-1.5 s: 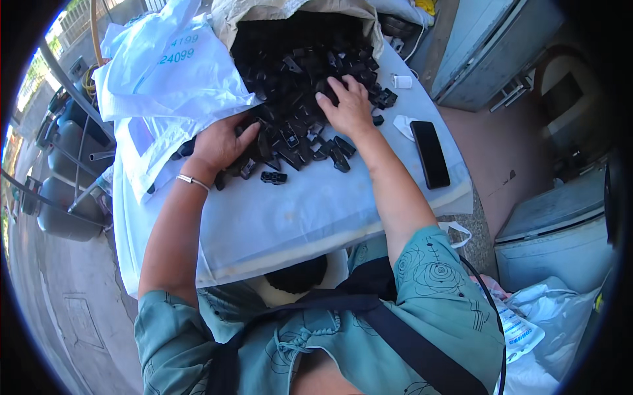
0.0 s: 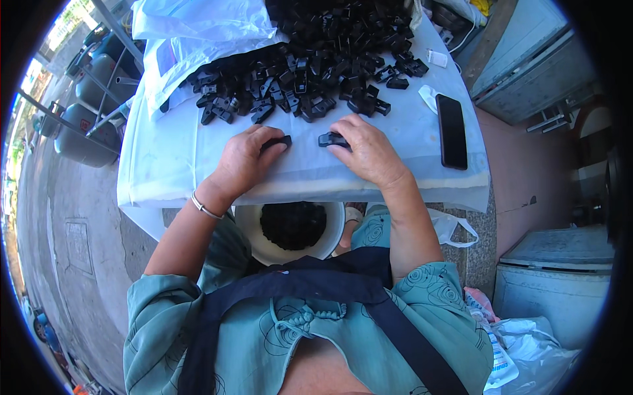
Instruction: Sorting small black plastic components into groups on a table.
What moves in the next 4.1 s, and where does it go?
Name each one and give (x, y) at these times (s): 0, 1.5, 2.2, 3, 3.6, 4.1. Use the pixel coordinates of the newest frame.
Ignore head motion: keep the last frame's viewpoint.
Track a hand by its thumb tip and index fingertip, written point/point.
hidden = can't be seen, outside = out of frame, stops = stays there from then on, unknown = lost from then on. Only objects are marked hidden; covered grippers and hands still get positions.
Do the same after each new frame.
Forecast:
black plastic buckle: (332, 140) (281, 152) (291, 174) stops
black plastic buckle: hidden hidden (301, 123) (267, 152) (285, 165) (285, 165)
black plastic buckle: hidden hidden hidden hidden (289, 130) (272, 147)
left hand: (279, 147)/(280, 135) (281, 164)/(282, 138) (270, 168)/(278, 150) (278, 164)/(278, 129) (258, 122)/(258, 109) (275, 158)/(272, 117)
right hand: (338, 145)/(334, 129) (300, 165)/(286, 151) (321, 124)/(319, 110) (294, 163)/(280, 151) (297, 132)/(294, 122) (284, 150)/(273, 135)

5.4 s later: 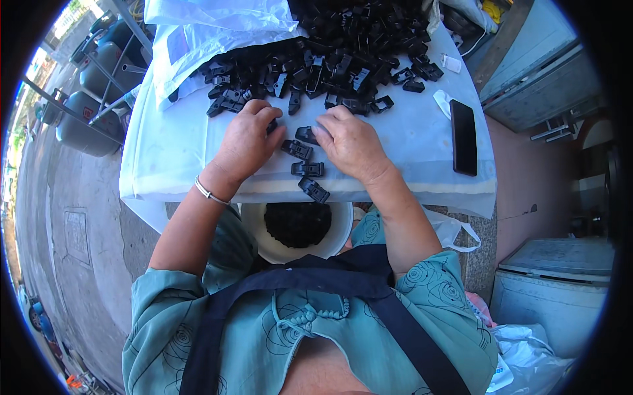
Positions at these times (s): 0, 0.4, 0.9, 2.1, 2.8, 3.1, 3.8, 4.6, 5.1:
black plastic buckle: (308, 135) (304, 154) (287, 133) (319, 171) stops
black plastic buckle: hidden hidden hidden (314, 127) (299, 136) (299, 137) (317, 154) stops
black plastic buckle: hidden hidden hidden hidden (328, 100) (328, 100) (321, 113) (305, 131) (297, 133)
left hand: (282, 130)/(279, 113) (259, 147)/(256, 128) (274, 148)/(271, 130) (295, 142)/(300, 105) (287, 99)/(285, 75) (279, 107)/(286, 96) (289, 142)/(293, 125) (294, 144)/(295, 112) (291, 144)/(293, 111)
right hand: (317, 135)/(318, 120) (309, 163)/(295, 143) (302, 139)/(290, 121) (324, 133)/(316, 113) (298, 152)/(293, 131) (295, 152)/(291, 134) (327, 119)/(324, 108) (317, 132)/(306, 115) (311, 140)/(299, 125)

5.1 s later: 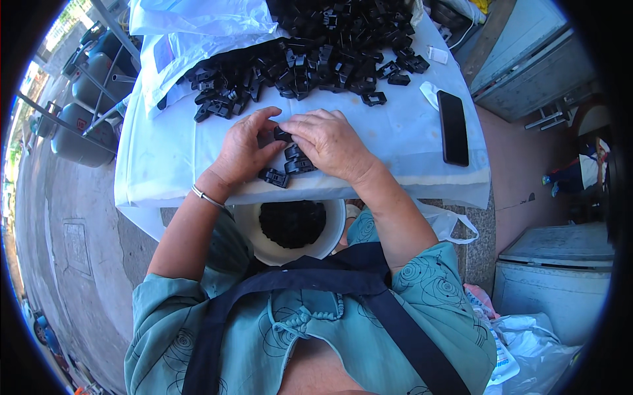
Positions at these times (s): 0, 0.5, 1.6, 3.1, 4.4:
black plastic buckle: (283, 133) (293, 187) stops
black plastic buckle: hidden hidden (279, 127) (287, 174) (287, 174)
left hand: (279, 145)/(279, 112) (289, 100)/(292, 86) (291, 141)/(291, 106) (266, 108)/(272, 85) (277, 129)/(278, 105)
right hand: (297, 139)/(284, 125) (371, 102)/(373, 81) (295, 131)/(286, 117) (292, 116)/(292, 96) (361, 120)/(359, 104)

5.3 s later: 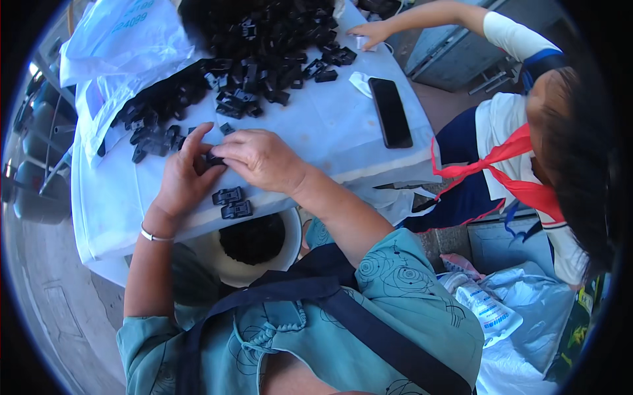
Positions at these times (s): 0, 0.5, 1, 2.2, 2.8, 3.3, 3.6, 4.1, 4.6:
black plastic buckle: (213, 158) (221, 160) (217, 216) stops
black plastic buckle: hidden hidden hidden (211, 164) (230, 194) (236, 198) stops
black plastic buckle: hidden hidden hidden hidden hidden hidden hidden (236, 145) (265, 127)
left hand: (218, 170)/(209, 124) (214, 165)/(214, 136) (238, 142)/(235, 123) (227, 168)/(222, 130) (225, 148)/(215, 126) (225, 139)/(220, 123) (223, 139)/(221, 128) (220, 144)/(214, 129) (217, 149)/(211, 130)
right hand: (228, 162)/(216, 154) (238, 165)/(225, 157) (241, 110)/(239, 97) (246, 152)/(233, 139) (255, 162)/(244, 155) (268, 115)/(264, 92) (273, 112)/(267, 96) (258, 131)/(255, 118) (277, 122)/(271, 110)

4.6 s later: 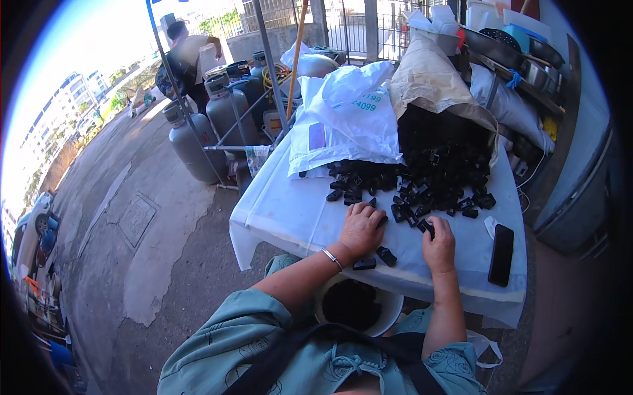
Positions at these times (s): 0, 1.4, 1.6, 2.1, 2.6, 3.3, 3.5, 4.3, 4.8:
black plastic buckle: (426, 227) (392, 235) (390, 236) (386, 257) stops
black plastic buckle: hidden hidden hidden (400, 222) (391, 234) (371, 236) (371, 235) (382, 247) (382, 247)
black plastic buckle: hidden hidden hidden hidden hidden hidden hidden (371, 203) (365, 236)
left hand: (380, 228)/(384, 213) (381, 243)/(392, 216) (380, 246)/(391, 218) (366, 221)/(370, 206) (367, 232)/(372, 220) (367, 244)/(376, 217) (368, 243)/(378, 219) (372, 205)/(375, 193) (361, 239)/(366, 227)
right hand: (427, 231)/(427, 221) (398, 240)/(396, 228) (394, 245)/(389, 235) (405, 232)/(404, 215) (394, 235)/(397, 232) (377, 243)/(373, 234) (376, 248)/(373, 238) (395, 221)/(395, 208) (448, 209)/(456, 195)

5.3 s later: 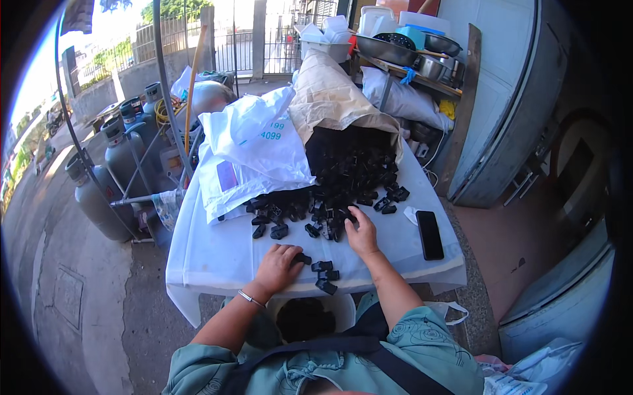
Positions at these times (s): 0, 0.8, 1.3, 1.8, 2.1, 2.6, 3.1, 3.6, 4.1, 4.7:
black plastic buckle: (326, 286) (320, 311) hidden hidden hidden hidden hidden hidden hidden hidden
black plastic buckle: (301, 259) (298, 256) hidden hidden hidden hidden hidden (312, 270) stops
black plastic buckle piece: hidden hidden hidden hidden hidden hidden hidden hidden (337, 257) (312, 260)
left hand: (298, 265)/(299, 250) (292, 259)/(293, 246) (300, 257)/(300, 233) (299, 256)/(299, 247) (296, 259)/(297, 249) (282, 241)/(276, 226) (302, 236)/(299, 224) (303, 254)/(303, 243) (304, 257)/(303, 241) (306, 269)/(308, 240)
right hand: (347, 220)/(351, 207) (324, 317)/(315, 304) (317, 253)/(308, 244) (317, 257)/(310, 251) (314, 254)/(307, 249) (313, 263)/(307, 256) (333, 233)/(333, 219) (327, 244)/(335, 243) (337, 260)/(334, 251) (316, 266)/(310, 253)

